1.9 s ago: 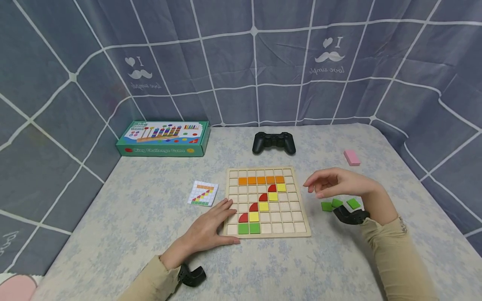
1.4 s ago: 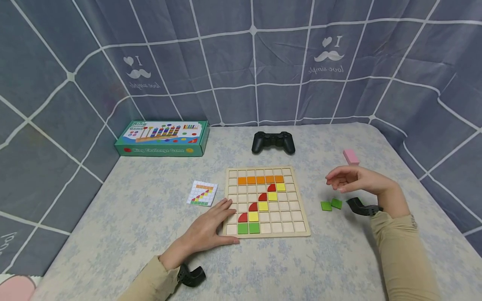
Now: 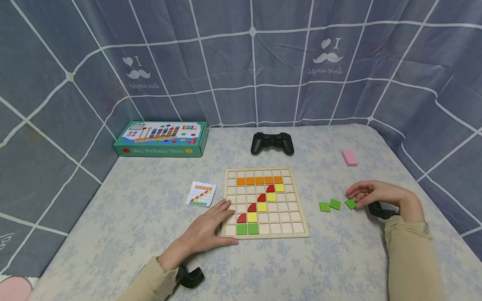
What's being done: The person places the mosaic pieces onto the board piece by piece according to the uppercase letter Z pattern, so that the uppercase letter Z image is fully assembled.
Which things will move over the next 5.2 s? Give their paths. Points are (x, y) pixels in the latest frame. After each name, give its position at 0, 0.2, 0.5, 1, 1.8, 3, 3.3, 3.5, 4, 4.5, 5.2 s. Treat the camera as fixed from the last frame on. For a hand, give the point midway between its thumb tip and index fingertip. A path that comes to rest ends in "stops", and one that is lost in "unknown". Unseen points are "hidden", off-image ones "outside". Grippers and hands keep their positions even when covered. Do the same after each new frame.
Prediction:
green square mosaic tile: (351, 204) (351, 204) (351, 204) (350, 204) (342, 195) (265, 222) (265, 229) stops
right hand: (351, 200) (350, 201) (348, 202) (347, 203) (339, 196) (263, 220) (262, 226) (264, 219) (296, 200) (327, 194) (336, 197)

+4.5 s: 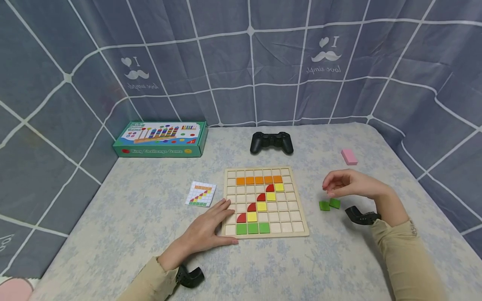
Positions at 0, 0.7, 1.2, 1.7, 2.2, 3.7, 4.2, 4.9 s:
green square mosaic tile: (334, 203) (334, 203) (334, 203) (336, 204) (335, 202) (284, 214) (275, 225) (275, 227)
right hand: (326, 193) (335, 195) (336, 197) (335, 201) (333, 202) (283, 211) (273, 221) (298, 194)

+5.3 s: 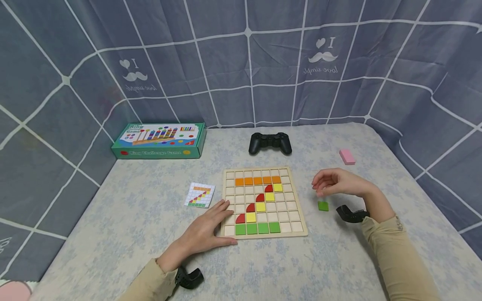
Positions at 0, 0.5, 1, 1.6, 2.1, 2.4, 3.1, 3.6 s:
green square mosaic tile: (323, 206) (323, 206) (323, 206) (322, 206) (321, 205) (320, 206) (295, 213) (287, 227)
right hand: (314, 191) (317, 195) (318, 199) (318, 204) (318, 205) (319, 208) (295, 212) (286, 223)

